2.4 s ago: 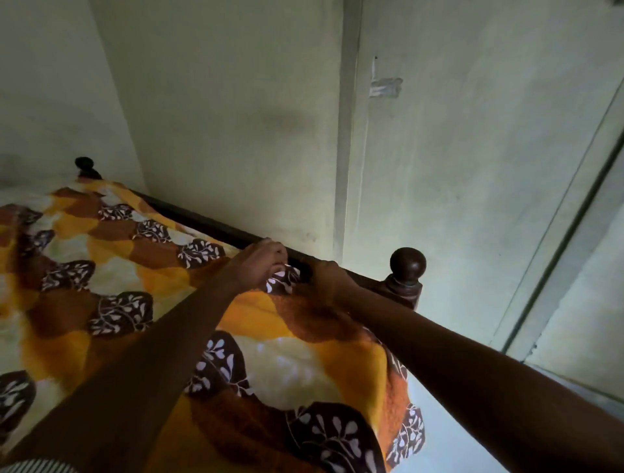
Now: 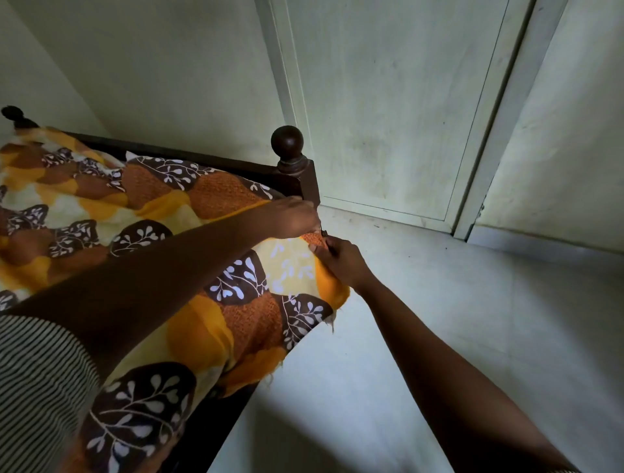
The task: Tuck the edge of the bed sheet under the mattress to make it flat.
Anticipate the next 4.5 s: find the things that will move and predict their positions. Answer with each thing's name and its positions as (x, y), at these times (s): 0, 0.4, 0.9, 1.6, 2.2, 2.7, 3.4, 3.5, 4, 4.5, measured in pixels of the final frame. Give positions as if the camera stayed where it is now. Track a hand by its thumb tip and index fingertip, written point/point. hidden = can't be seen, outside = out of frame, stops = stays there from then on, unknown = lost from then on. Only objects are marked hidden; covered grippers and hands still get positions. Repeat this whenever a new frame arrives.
orange and brown patterned bed sheet: (137, 224) (124, 301) (120, 312) (142, 303) (98, 319) (122, 299) (130, 296) (129, 298) (125, 295) (110, 314)
left hand: (302, 223)/(296, 229) (314, 271)/(322, 273) (343, 284)/(333, 289) (323, 307)/(333, 310) (259, 322)/(278, 288) (264, 314)/(274, 280) (260, 309)/(271, 285) (258, 316)/(272, 286) (259, 317)/(270, 281) (230, 350)/(245, 321)
right hand: (312, 245)/(319, 258) (320, 245)/(314, 250) (325, 254)/(321, 258) (312, 259)/(325, 259) (313, 260)/(320, 252) (309, 255)/(307, 256) (314, 260)/(316, 263) (303, 261)/(309, 264) (307, 234)/(283, 240) (306, 281)/(287, 284)

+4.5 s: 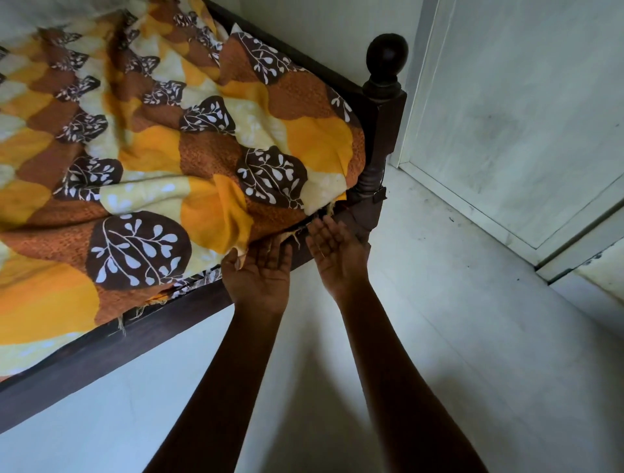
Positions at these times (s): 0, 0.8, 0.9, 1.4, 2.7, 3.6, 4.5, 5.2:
orange and brown patterned bed sheet: (151, 161) (143, 166) (141, 165) (115, 167) (163, 159) (86, 170) (78, 187) (45, 173)
left hand: (235, 247)/(262, 231) (238, 260)/(255, 244) (222, 273)/(234, 261) (112, 315)/(155, 282) (273, 238)/(288, 216) (149, 210)/(180, 187) (181, 231)/(184, 204) (240, 87)/(244, 89)
right hand: (336, 224)/(318, 219) (306, 219)/(282, 217) (299, 241)/(283, 234) (235, 256)/(211, 250) (345, 184)/(331, 179) (177, 183)/(187, 164) (192, 195)/(195, 181) outside/(272, 8)

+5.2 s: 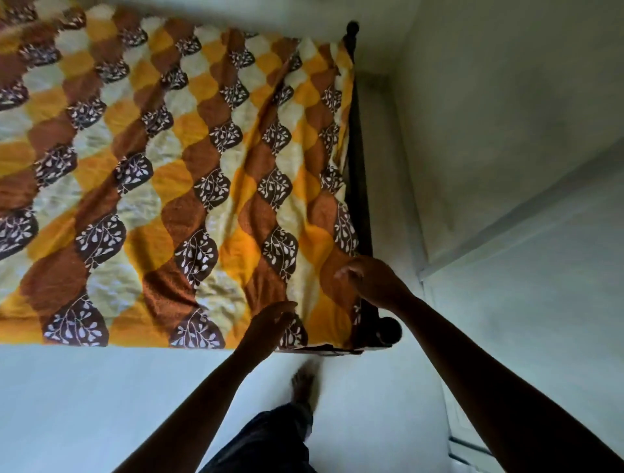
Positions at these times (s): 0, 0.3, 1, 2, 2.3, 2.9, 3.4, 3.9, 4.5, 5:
orange and brown patterned bed sheet: (171, 180) (171, 180) (177, 180) (176, 184) (181, 183) (171, 161) (177, 144) (186, 118) (190, 99) (206, 111)
left hand: (294, 311)/(299, 301) (342, 255)/(336, 249) (340, 201)/(333, 205) (340, 179)/(332, 186) (366, 172)/(353, 176) (360, 111)/(351, 114) (360, 70)/(345, 72) (352, 31)/(334, 33) (340, 27)/(333, 30) (344, 47)/(333, 47)
right hand: (348, 266)/(342, 271) (386, 215)/(375, 220) (357, 186)/(344, 179) (347, 177)/(340, 172) (362, 152)/(349, 159) (361, 91)/(351, 99) (358, 65)/(345, 64) (346, 24)/(338, 24) (338, 10)/(331, 16) (341, 31)/(333, 38)

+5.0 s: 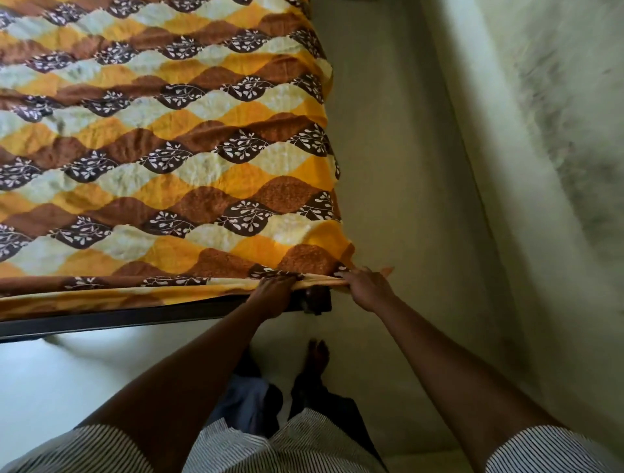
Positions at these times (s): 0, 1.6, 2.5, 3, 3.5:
orange and brown patterned bed sheet: (161, 141) outside outside outside outside
left hand: (289, 292)/(299, 272) outside unknown
right hand: (347, 280)/(335, 269) outside outside outside outside

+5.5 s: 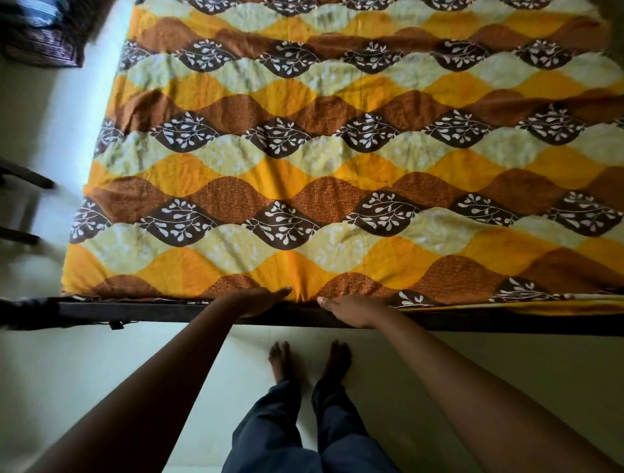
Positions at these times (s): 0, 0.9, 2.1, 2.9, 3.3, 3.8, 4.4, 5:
orange and brown patterned bed sheet: (346, 151) (359, 155) (403, 165) (426, 168) (427, 169) (464, 125) (527, 87) (527, 87)
right hand: (318, 300)/(328, 302) (488, 306)/(480, 285) (571, 308)/(553, 304) outside outside/(608, 307) outside outside outside

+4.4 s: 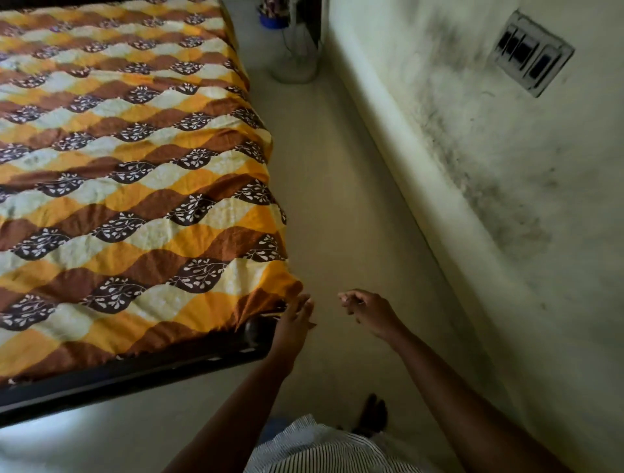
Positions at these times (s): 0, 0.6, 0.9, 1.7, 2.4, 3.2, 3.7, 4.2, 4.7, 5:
orange and brown patterned bed sheet: (132, 180) (132, 180) (132, 180) (177, 235) (181, 221) (175, 217) stops
left hand: (311, 305)/(311, 296) (313, 278)/(312, 274) (315, 315)/(302, 320) (293, 324)/(284, 329) (298, 340)/(289, 334) (294, 332)/(295, 324) (298, 324)/(293, 329) (290, 334)/(285, 329) (295, 327)/(292, 328) (294, 327)/(288, 329)
right hand: (345, 297)/(338, 297) (325, 249)/(318, 250) (318, 275)/(308, 272) (295, 322)/(285, 310) (301, 331)/(299, 334) (294, 323)/(291, 340) (296, 330)/(287, 334) (295, 330)/(283, 336) (296, 329)/(288, 333) (300, 275)/(292, 275)

